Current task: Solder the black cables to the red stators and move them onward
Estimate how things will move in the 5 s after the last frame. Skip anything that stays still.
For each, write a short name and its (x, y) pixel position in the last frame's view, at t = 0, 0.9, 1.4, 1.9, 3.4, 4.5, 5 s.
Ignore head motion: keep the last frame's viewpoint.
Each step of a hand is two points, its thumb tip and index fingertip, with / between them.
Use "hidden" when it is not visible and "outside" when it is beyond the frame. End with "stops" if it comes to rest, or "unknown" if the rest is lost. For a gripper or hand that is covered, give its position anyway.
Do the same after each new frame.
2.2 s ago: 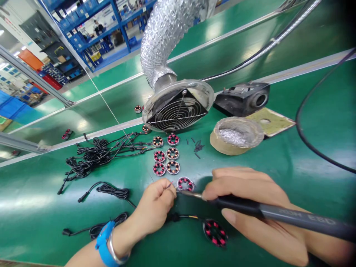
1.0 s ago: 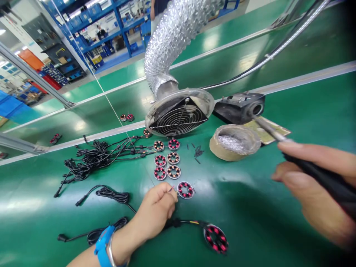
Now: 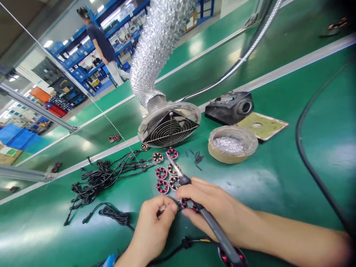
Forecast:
soldering iron: (204, 213) (235, 243) (177, 221) (109, 126) hidden (217, 221) (214, 239)
red stator: (185, 203) (211, 225) (174, 206) hidden hidden hidden hidden
red stator: (231, 257) (229, 253) (176, 215) hidden hidden hidden hidden
bundled black cable: (116, 215) (113, 236) outside (81, 148) (50, 163) stops
bundled black cable: (118, 261) (118, 261) (70, 262) (86, 148) (51, 164) stops
stator with copper coils: (111, 139) (111, 139) (111, 139) hidden (169, 232) (180, 235) (180, 235)
red stator: (117, 138) (117, 138) (117, 138) (117, 138) (179, 220) (184, 217) (184, 213)
bundled black cable: hidden hidden hidden hidden hidden (89, 221) outside
thin solder wire: (103, 113) (95, 122) hidden hidden hidden (86, 128) (102, 122)
left hand: (176, 202)/(176, 216) (118, 239)/(119, 210) (74, 260)/(80, 251) (87, 148)/(85, 145) (193, 239)/(171, 199) (98, 185)/(105, 191) (125, 212)/(137, 215)
right hand: (189, 204)/(178, 206) (218, 253)/(195, 223) (173, 220)/(158, 215) (106, 127)/(108, 122) unknown

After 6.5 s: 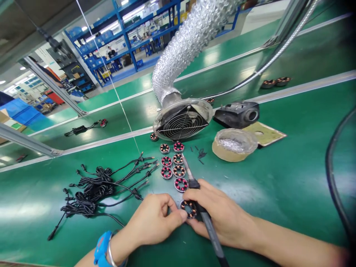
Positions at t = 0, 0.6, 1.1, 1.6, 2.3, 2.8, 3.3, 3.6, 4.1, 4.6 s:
soldering iron: (205, 215) (204, 216) (205, 213) (205, 210) (211, 218) (198, 206) (201, 204) (203, 205) (191, 209) (203, 200)
bundled black cable: hidden hidden hidden (97, 243) (97, 233) (102, 227) (104, 223) (106, 226) (106, 223) (109, 222)
thin solder wire: (120, 102) (123, 95) (152, 96) (145, 87) (130, 70) (132, 92) (120, 99) (120, 101) (126, 103) (117, 106)
left hand: (185, 215)/(176, 220) (186, 209)/(174, 216) (181, 213)/(182, 218) (123, 237)/(129, 229) (172, 193)/(174, 207) (173, 192)/(169, 201) (171, 187)/(170, 199) (172, 184)/(170, 198) (181, 200)/(187, 208) (179, 193)/(175, 205)

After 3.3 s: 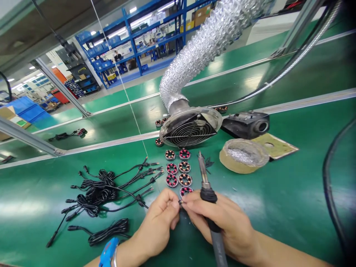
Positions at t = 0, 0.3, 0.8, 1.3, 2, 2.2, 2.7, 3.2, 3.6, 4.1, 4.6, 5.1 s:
soldering iron: (213, 219) (214, 220) (202, 224) (213, 214) (276, 240) (277, 242) (276, 243) (273, 255) (279, 254) (212, 229) (214, 233) (211, 226)
bundled black cable: (109, 232) (110, 236) (111, 232) (113, 231) (112, 230) (113, 229) stops
thin solder wire: (130, 104) (130, 105) (135, 107) (126, 110) (132, 116) (135, 118) (135, 121) (134, 122) (135, 122) (135, 118) (134, 121) (131, 121)
left hand: (179, 197)/(177, 210) (180, 195)/(177, 209) (189, 211)/(194, 221) (187, 204)/(182, 216) (184, 208)/(180, 217) (183, 208)/(180, 216) (184, 207)/(181, 216) (184, 208)/(181, 217) (184, 208)/(181, 217) (187, 208)/(181, 220) (190, 207)/(185, 220) (185, 205)/(180, 214)
right hand: (194, 206)/(188, 209) (192, 206)/(187, 208) (191, 211)/(180, 214) (192, 200)/(187, 200) (231, 223)/(216, 207) (234, 223)/(226, 218) (235, 225)/(226, 220) (237, 235)/(224, 228) (241, 235)/(227, 224) (195, 211)/(183, 213) (199, 215)/(188, 217) (195, 215)/(185, 208)

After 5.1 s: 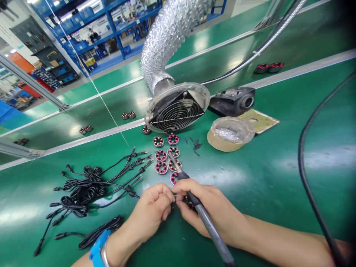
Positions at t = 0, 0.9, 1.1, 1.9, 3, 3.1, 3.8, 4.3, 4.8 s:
soldering iron: (200, 210) (237, 211) (262, 222) (262, 229) (209, 217) (208, 217) (214, 217) (210, 211) (202, 209)
stator with copper coils: (189, 200) (190, 193) (190, 193) (190, 193) hidden hidden (184, 194) stops
left hand: (175, 192)/(170, 202) (175, 188)/(167, 200) (176, 189)/(168, 201) (176, 190)/(167, 202) (176, 195)/(175, 210) (177, 196)/(176, 212) (183, 195)/(173, 208) (178, 192)/(170, 204) (179, 191)/(170, 203)
right hand: (185, 201)/(175, 197) (204, 194)/(188, 182) (221, 210)/(203, 200) (226, 219)/(208, 213) (190, 200)/(180, 203) (189, 201)/(179, 204) (194, 203)/(184, 204) (191, 202)/(179, 200) (188, 195)/(173, 190)

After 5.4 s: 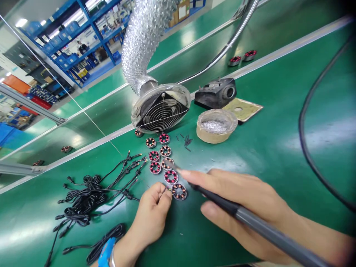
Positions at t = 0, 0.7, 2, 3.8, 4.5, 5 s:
soldering iron: (239, 213) (254, 218) (259, 222) (281, 167) (200, 194) (199, 194)
thin solder wire: (92, 121) (97, 125) (97, 128) (95, 124) (100, 114) (95, 122)
left hand: (172, 188)/(164, 201) (173, 188)/(166, 201) (172, 189)/(166, 202) (173, 184)/(170, 200) (171, 197)/(169, 205) (168, 193)/(165, 208)
right hand: (207, 199)/(185, 180) (222, 210)/(208, 209) (226, 215)/(209, 209) (238, 150)/(228, 136) (187, 191)/(177, 189) (191, 192)/(177, 190)

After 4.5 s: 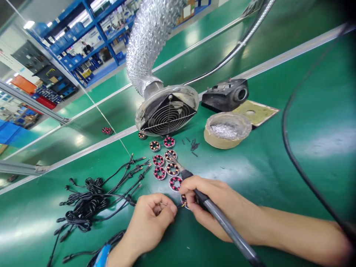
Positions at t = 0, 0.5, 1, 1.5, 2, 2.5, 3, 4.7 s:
soldering iron: (210, 206) (208, 206) (199, 214) (206, 221) (193, 201) (201, 206) (198, 204) (199, 192)
stator with copper coils: (186, 201) (186, 205) (191, 208) (195, 211) (212, 247) (212, 247) (212, 247) hidden
red stator: (175, 183) (175, 183) (175, 183) (175, 183) (175, 188) (174, 207) (181, 198) (185, 193)
bundled black cable: (107, 247) (110, 246) (110, 246) (108, 254) (105, 257) (105, 257) hidden hidden
thin solder wire: (103, 116) (97, 124) (105, 119) (102, 114) (98, 109) (119, 111) (111, 107) (133, 126)
left hand: (177, 206)/(174, 214) (173, 201)/(170, 218) (173, 204)/(174, 220) (167, 224)/(181, 215) (159, 186)/(165, 191) (165, 198)/(167, 206) (161, 198)/(162, 209) (131, 198)/(138, 197)
right hand: (195, 202)/(185, 199) (199, 203)/(185, 201) (186, 207)/(175, 208) (197, 215)/(180, 214) (180, 195)/(171, 186) (192, 204)/(176, 198) (192, 202)/(176, 192) (186, 196)/(175, 185)

